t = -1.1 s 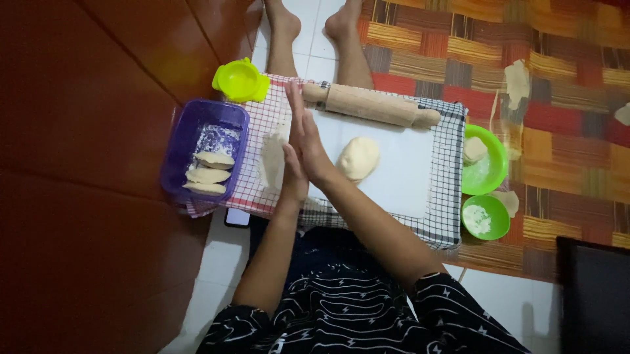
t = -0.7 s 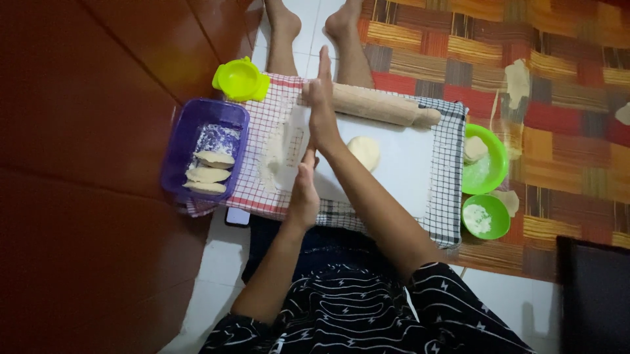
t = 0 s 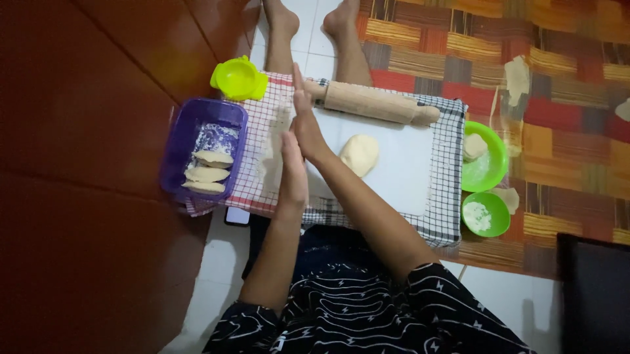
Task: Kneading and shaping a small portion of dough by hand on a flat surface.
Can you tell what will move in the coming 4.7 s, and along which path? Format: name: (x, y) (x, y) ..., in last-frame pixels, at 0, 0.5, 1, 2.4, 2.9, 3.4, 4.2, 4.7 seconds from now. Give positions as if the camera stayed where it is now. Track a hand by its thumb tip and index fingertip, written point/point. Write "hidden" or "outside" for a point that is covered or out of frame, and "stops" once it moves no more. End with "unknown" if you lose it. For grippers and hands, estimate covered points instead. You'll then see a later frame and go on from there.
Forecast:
left hand: (287, 126)/(295, 107) (226, 109)/(253, 67) (254, 140)/(261, 77) (204, 148)/(222, 87) (239, 143)/(251, 87) (340, 137)/(296, 113) (291, 112)/(282, 94) (282, 124)/(292, 108)
right hand: (300, 92)/(296, 65) (294, 132)/(302, 112) (299, 120)/(291, 129) (279, 145)/(275, 130) (275, 103)/(274, 108) (309, 64)/(294, 69) (302, 98)/(293, 87) (295, 85)/(288, 65)

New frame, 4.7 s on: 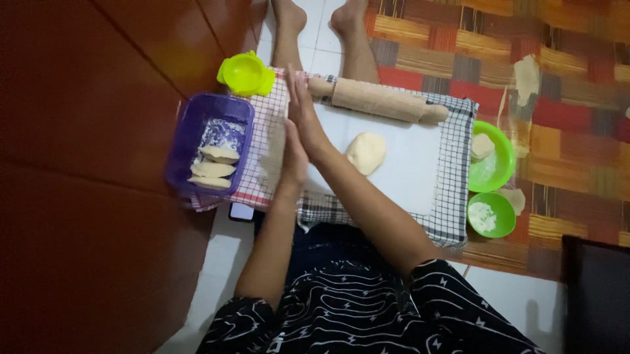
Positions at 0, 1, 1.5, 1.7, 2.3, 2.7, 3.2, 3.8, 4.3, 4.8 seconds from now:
left hand: (287, 121)/(297, 105) (280, 111)/(295, 102) (281, 110)/(295, 104) (281, 110)/(292, 103) (251, 108)/(274, 133) (284, 123)/(288, 112) (283, 107)/(272, 85) (285, 129)/(285, 103) (255, 114)/(256, 90) (276, 126)/(281, 95)
right hand: (301, 82)/(293, 62) (345, 97)/(313, 71) (355, 108)/(320, 77) (354, 106)/(323, 75) (321, 125)/(310, 92) (285, 117)/(281, 98) (291, 118)/(287, 111) (292, 109)/(293, 92) (288, 156)/(275, 134) (294, 114)/(288, 93)

